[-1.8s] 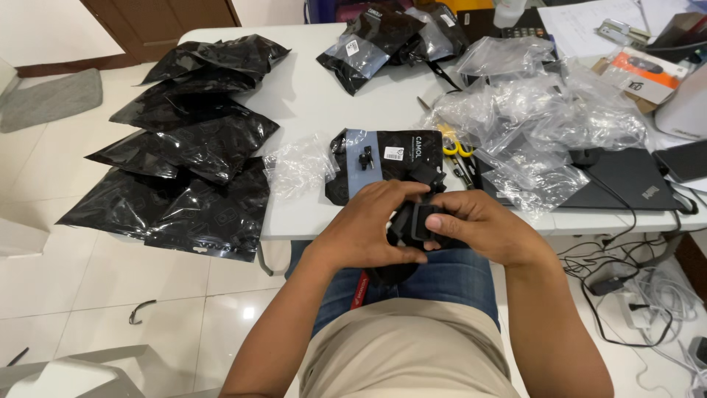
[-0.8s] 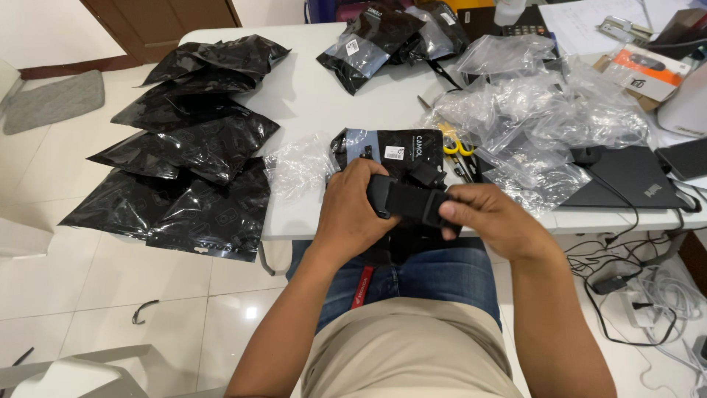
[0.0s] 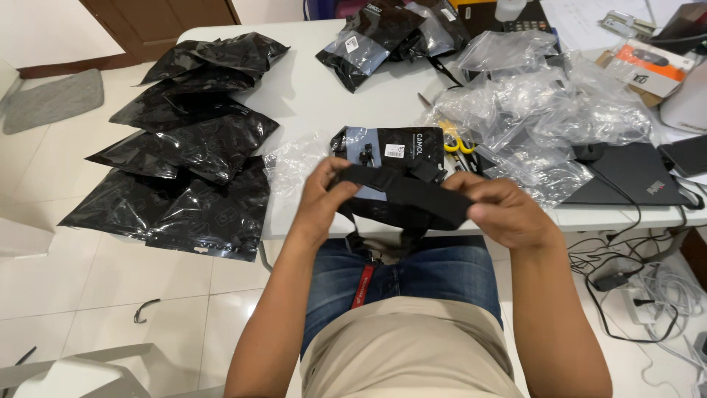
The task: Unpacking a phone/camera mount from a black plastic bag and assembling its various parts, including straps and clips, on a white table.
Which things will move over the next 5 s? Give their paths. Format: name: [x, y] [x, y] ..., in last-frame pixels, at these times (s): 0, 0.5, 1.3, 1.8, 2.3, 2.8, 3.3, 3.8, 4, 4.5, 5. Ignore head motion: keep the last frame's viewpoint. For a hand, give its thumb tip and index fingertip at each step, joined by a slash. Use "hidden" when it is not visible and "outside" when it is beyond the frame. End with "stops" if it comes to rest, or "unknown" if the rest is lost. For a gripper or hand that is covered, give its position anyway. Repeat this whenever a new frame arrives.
black head strap mount: [398, 201] [420, 188] [393, 166] [422, 157] [397, 156] [409, 195] [455, 161] [393, 155] [368, 140] [378, 150] [404, 130]
left hand: [358, 190]/[352, 175] [390, 211]/[408, 229] [389, 129]/[392, 159] [412, 145]/[427, 155] [356, 163]/[374, 152] [373, 254]/[387, 228] [355, 223]/[364, 219] [384, 139]/[404, 117] [366, 122]/[391, 95] [371, 134]/[387, 99] [413, 147]/[409, 89]
right hand: [470, 218]/[469, 225] [492, 171]/[441, 148] [459, 135]/[414, 129] [466, 196]/[448, 175] [454, 189]/[454, 163] [482, 159]/[482, 131] [469, 132]/[473, 116] [459, 136]/[434, 122] [442, 126]/[410, 126] [431, 120]/[405, 144] [431, 105]/[424, 112]

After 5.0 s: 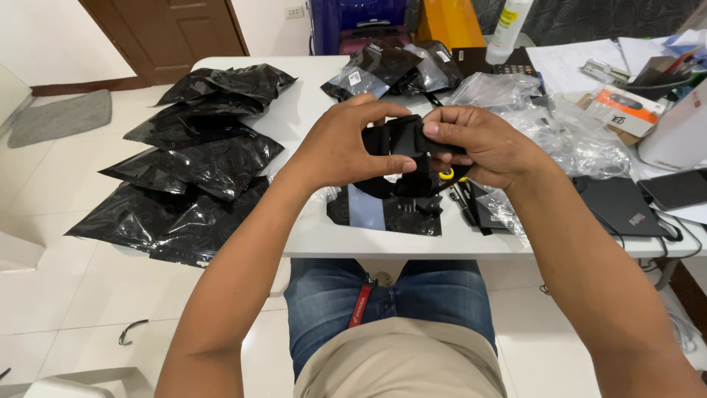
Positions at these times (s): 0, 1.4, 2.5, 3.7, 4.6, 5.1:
black head strap mount: [404, 155] [397, 159] [420, 145] [386, 135] [416, 154] [418, 145]
left hand: [412, 170]/[409, 119] [414, 163]/[413, 125] [394, 163]/[386, 139] [403, 101]/[406, 86] [422, 104]/[421, 93] [459, 99]/[445, 99]
right hand: [429, 135]/[422, 141] [421, 147]/[408, 145] [441, 123]/[440, 120] [446, 77]/[439, 89] [457, 112]/[465, 132] [491, 100]/[444, 94]

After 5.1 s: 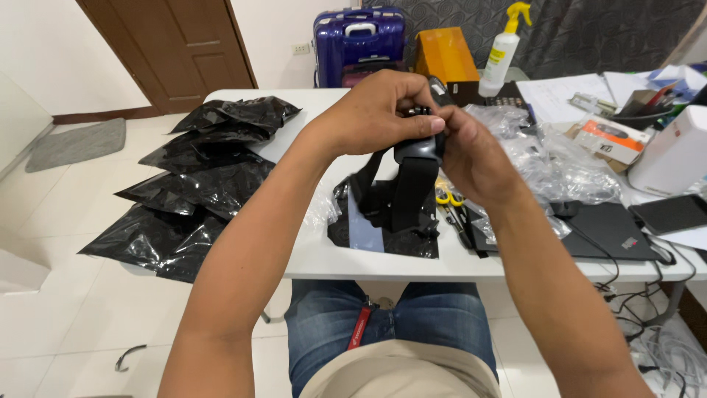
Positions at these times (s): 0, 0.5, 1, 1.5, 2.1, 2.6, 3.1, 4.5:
black head strap mount: [409, 171] [439, 179] [425, 154] [396, 180] [398, 173] [409, 195] [409, 191] [401, 167]
left hand: [444, 131]/[432, 131] [452, 139]/[441, 137] [447, 71]/[436, 79] [384, 117]/[382, 124] [400, 104]/[397, 107] [422, 144]/[417, 138] [399, 167]/[399, 140] [371, 166]/[390, 169]
right hand: [471, 132]/[432, 126] [477, 129]/[479, 153] [467, 183]/[381, 187] [446, 224]/[424, 221] [426, 218]/[378, 222] [459, 202]/[406, 204] [426, 163]/[427, 161] [413, 124]/[414, 123]

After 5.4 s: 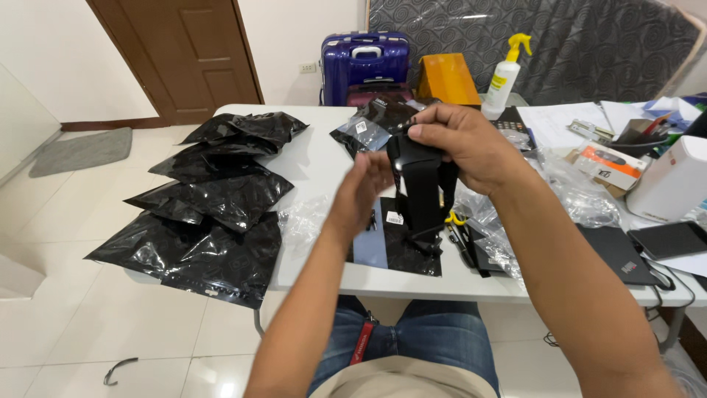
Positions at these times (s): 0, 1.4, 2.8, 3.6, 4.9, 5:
black head strap mount: [420, 182] [427, 159] [379, 195] [382, 213] [371, 263] [369, 264]
left hand: [359, 158]/[396, 174] [360, 187]/[404, 204] [375, 226]/[383, 231] [384, 178]/[377, 191] [358, 250]/[357, 250] [355, 255]/[353, 255]
right hand: [410, 139]/[413, 131] [435, 97]/[434, 100] [386, 164]/[383, 144] [393, 184]/[386, 163] [390, 255]/[387, 242] [386, 260]/[383, 247]

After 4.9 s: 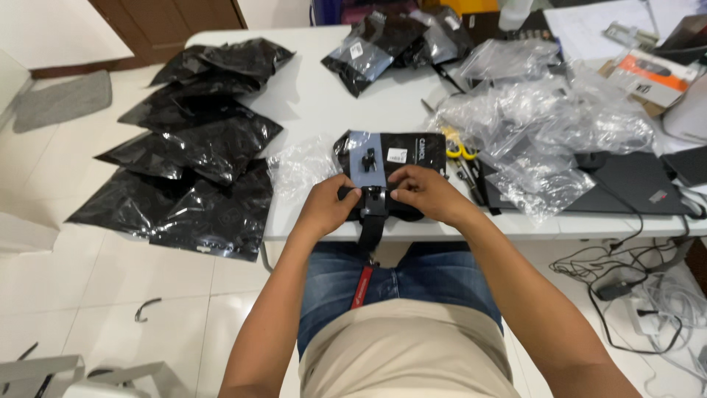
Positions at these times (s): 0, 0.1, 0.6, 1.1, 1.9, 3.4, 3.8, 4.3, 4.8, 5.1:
black head strap mount: [373, 210] [372, 211] [370, 217] [372, 217] [372, 217] [372, 217] [373, 221] [388, 192] [395, 206] [391, 220]
small black mount adapter: [367, 161] [367, 161] [367, 161] [367, 161] [367, 161] [374, 166] [369, 166] [403, 138] [411, 159] [398, 176]
left hand: [359, 198]/[357, 199] [356, 204]/[353, 204] [346, 212]/[334, 200] [348, 213]/[334, 200] [342, 213]/[330, 203] [344, 187]/[344, 185] [370, 204]/[366, 194] [392, 164]/[391, 160] [408, 178]/[411, 171] [397, 191]/[402, 184]
right hand: [394, 202]/[390, 188] [390, 207]/[386, 192] [415, 219]/[415, 212] [442, 193]/[451, 181] [428, 202]/[439, 182] [386, 164]/[374, 162] [379, 168]/[372, 164] [408, 138]/[405, 128] [414, 159]/[404, 147] [404, 173]/[393, 164]

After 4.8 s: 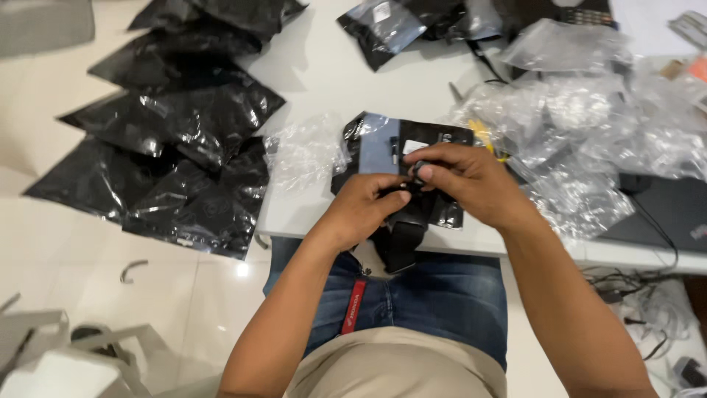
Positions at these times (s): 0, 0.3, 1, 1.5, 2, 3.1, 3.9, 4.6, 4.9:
black head strap mount: [395, 221] [390, 235] [357, 231] [353, 240] [360, 235] [399, 262] [408, 228] [361, 258] [369, 283]
small black mount adapter: [416, 174] [402, 191] [354, 181] [359, 192] hidden hidden [405, 200] [359, 206] [374, 226]
black thumb screw: [394, 149] [394, 149] [389, 139] [417, 167] [407, 168] hidden [430, 215] [429, 227] [416, 263]
left hand: [412, 195]/[415, 185] [399, 207]/[405, 197] [349, 191]/[369, 186] [354, 203]/[369, 198] [331, 198]/[363, 177] [393, 260]/[388, 266] [398, 245]/[390, 206] [359, 229]/[378, 216] [371, 245]/[392, 238]
right hand: [420, 177]/[409, 161] [408, 191]/[396, 179] [405, 162]/[380, 150] [408, 184]/[401, 175] [387, 172]/[391, 190] [421, 252]/[407, 252] [407, 231]/[406, 215] [426, 257]/[425, 220] [414, 288]/[413, 261]

